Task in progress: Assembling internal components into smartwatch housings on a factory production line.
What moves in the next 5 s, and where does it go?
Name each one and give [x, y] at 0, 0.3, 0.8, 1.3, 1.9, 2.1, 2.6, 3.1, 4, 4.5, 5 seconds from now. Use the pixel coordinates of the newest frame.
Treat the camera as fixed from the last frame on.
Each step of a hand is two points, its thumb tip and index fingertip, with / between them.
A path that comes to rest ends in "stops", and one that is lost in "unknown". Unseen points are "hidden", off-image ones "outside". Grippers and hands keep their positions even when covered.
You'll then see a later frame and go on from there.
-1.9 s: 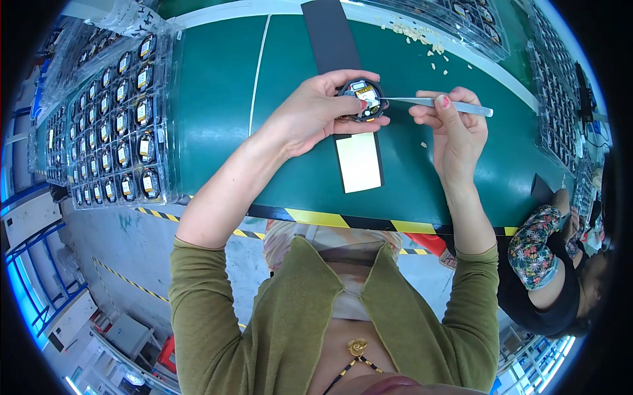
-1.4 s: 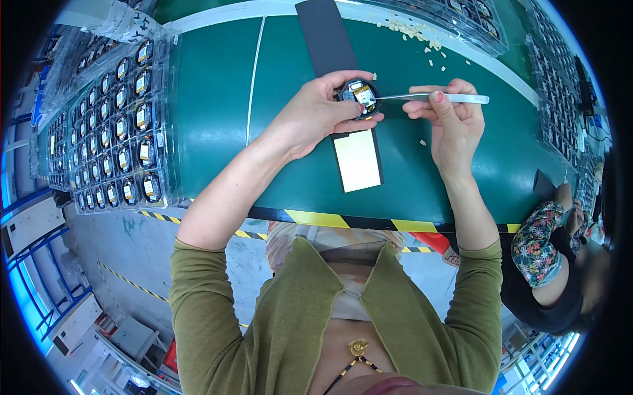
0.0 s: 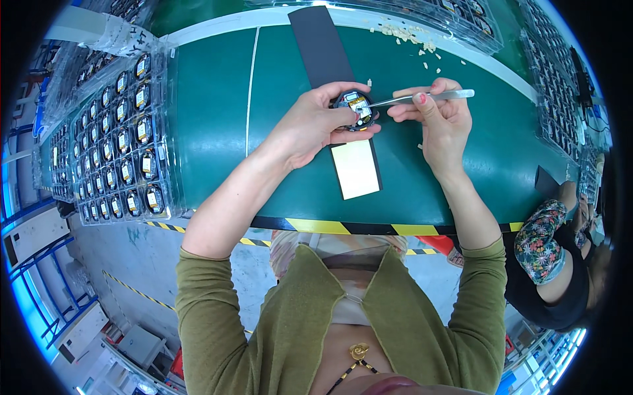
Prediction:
round black smartwatch housing: [355, 110] [354, 110] [355, 110] [354, 108] [356, 91] [364, 100] [359, 109] [339, 114] [320, 103] [326, 107] [335, 108]
silver metal tweezers: [422, 97] [422, 98] [421, 98] [440, 106] [411, 123] [408, 124] [393, 137] [384, 137] [367, 138] [369, 140] [404, 117]

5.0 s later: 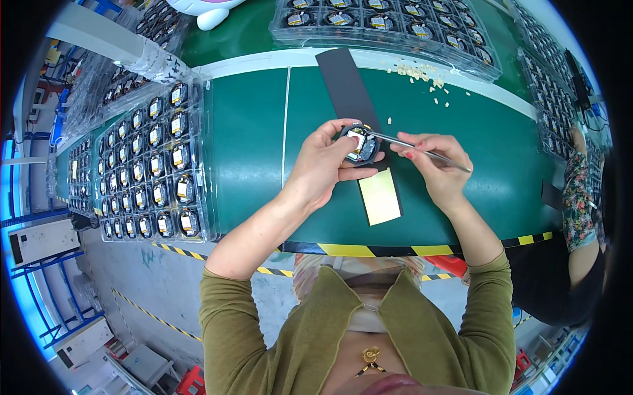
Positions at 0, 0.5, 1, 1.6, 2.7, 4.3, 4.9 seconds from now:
round black smartwatch housing: [360, 144] [357, 150] [358, 150] [361, 156] [364, 161] [374, 168] [375, 166]
silver metal tweezers: [419, 150] [411, 153] [402, 160] [403, 177] [416, 165] [397, 192] [395, 189]
left hand: [352, 140]/[360, 121] [351, 133]/[358, 127] [350, 135]/[359, 128] [354, 139]/[363, 133] [358, 144]/[364, 138] [377, 163]/[375, 147] [377, 166]/[378, 149]
right hand: [408, 153]/[414, 148] [400, 158]/[409, 152] [398, 166]/[406, 160] [399, 184]/[398, 178] [405, 169]/[415, 167] [396, 161]/[399, 148] [397, 165]/[400, 151]

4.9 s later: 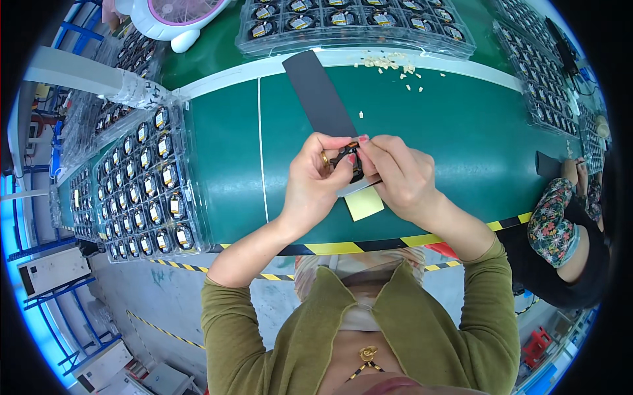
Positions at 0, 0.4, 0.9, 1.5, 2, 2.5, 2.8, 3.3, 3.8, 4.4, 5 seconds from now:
round black smartwatch housing: [347, 162] [349, 153] [352, 151] [355, 158] [342, 145] [342, 149] [343, 153] [347, 152] [346, 155] [348, 160] [351, 147]
silver metal tweezers: [370, 182] [376, 166] [390, 178] [389, 187] [395, 144] [391, 148] [397, 149] [384, 158] [372, 165] [368, 181] [431, 143]
left hand: [349, 161]/[348, 144] [344, 147]/[347, 126] [352, 157]/[350, 140] [353, 161]/[351, 150] [334, 137]/[346, 130] [334, 138]/[344, 133] [336, 143]/[347, 138] [343, 143]/[349, 137] [353, 150]/[353, 142] [354, 160]/[352, 149] [338, 140]/[353, 129]
right hand: [370, 157]/[370, 144] [369, 146]/[369, 133] [368, 153]/[372, 137] [374, 153]/[376, 139] [385, 143]/[378, 135] [375, 149]/[371, 139] [380, 151]/[375, 143] [385, 150]/[380, 126] [369, 154]/[363, 139] [366, 155]/[368, 147] [421, 119]/[406, 120]

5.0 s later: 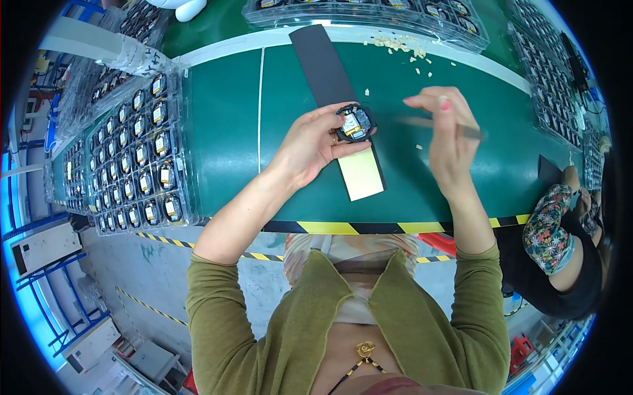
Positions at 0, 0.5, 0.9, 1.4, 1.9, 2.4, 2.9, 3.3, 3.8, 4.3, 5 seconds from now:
round black smartwatch housing: [354, 123] [353, 123] [359, 130] [360, 136] [360, 136] [360, 141] [352, 135] [350, 134] [356, 141] stops
silver metal tweezers: [440, 126] [403, 109] [405, 108] [411, 118] [411, 118] [411, 119] [409, 147] [403, 149] [416, 127] [411, 124] [411, 128]
left hand: [342, 115]/[358, 106] [342, 115]/[356, 107] [344, 122]/[362, 112] [346, 125]/[367, 117] [348, 128]/[367, 118] [349, 130]/[368, 122] [343, 120]/[360, 115] [341, 119]/[359, 117] [345, 127]/[365, 123] [343, 129]/[363, 128] [344, 133]/[363, 131]
right hand: [432, 100]/[416, 100] [394, 102]/[384, 97] [402, 100]/[389, 96] [407, 116]/[395, 111] [407, 114]/[396, 109] [407, 115]/[396, 110] [387, 149]/[386, 131] [384, 154]/[387, 142] [406, 133]/[409, 122] [401, 126]/[411, 122] [399, 131]/[406, 127]

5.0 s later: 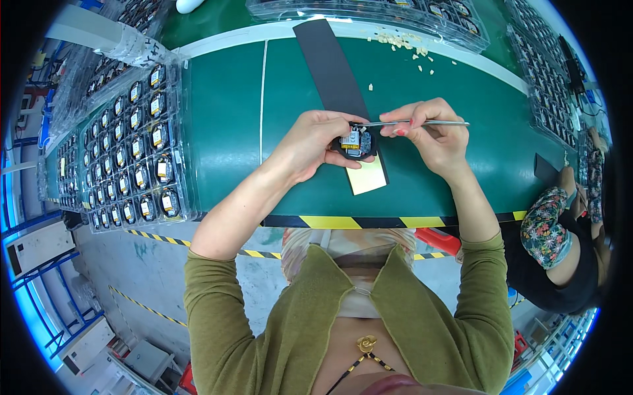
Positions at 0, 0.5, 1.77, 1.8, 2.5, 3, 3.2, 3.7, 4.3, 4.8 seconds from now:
round black smartwatch housing: [355, 140] [358, 141] [358, 126] [358, 125] [391, 9] outside outside stops
round black smartwatch housing: hidden hidden hidden hidden hidden hidden hidden outside outside [332, 85]
silver metal tweezers: [415, 122] [417, 136] [398, 174] [403, 172] [386, 170] [378, 172] [377, 173] [377, 174] [375, 173] [394, 152]
left hand: [348, 127]/[365, 126] [355, 127]/[370, 125] [357, 133]/[354, 105] [355, 132]/[355, 107] [369, 16]/outside outside outside outside outside [327, 79]/[339, 73]
right hand: [404, 125]/[411, 122] [405, 135]/[414, 136] [378, 127]/[386, 115] [379, 128]/[388, 116] [374, 169]/[367, 157] [370, 175]/[368, 165] [368, 176]/[363, 163] [368, 180]/[364, 168] [367, 179]/[363, 166] [386, 135]/[386, 120]

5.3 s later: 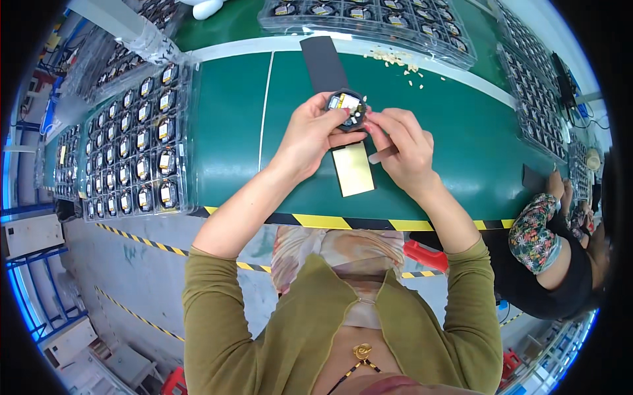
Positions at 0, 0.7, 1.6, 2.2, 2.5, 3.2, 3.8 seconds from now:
round black smartwatch housing: [347, 111] [355, 121] [328, 103] [330, 105] [342, 119] [352, 129] [354, 133]
silver metal tweezers: [390, 151] [376, 156] [404, 113] [386, 134] [407, 118] stops
left hand: [345, 109]/[350, 100] [359, 123]/[358, 112] [331, 99]/[337, 94] [330, 101]/[338, 97] [342, 119]/[356, 111] [355, 134]/[369, 119] [359, 135]/[367, 126]
right hand: [373, 125]/[374, 115] [370, 132]/[370, 123] [409, 91]/[393, 106] [387, 126]/[378, 124] [414, 111]/[407, 107] [425, 108]/[427, 101] [412, 109]/[420, 102]

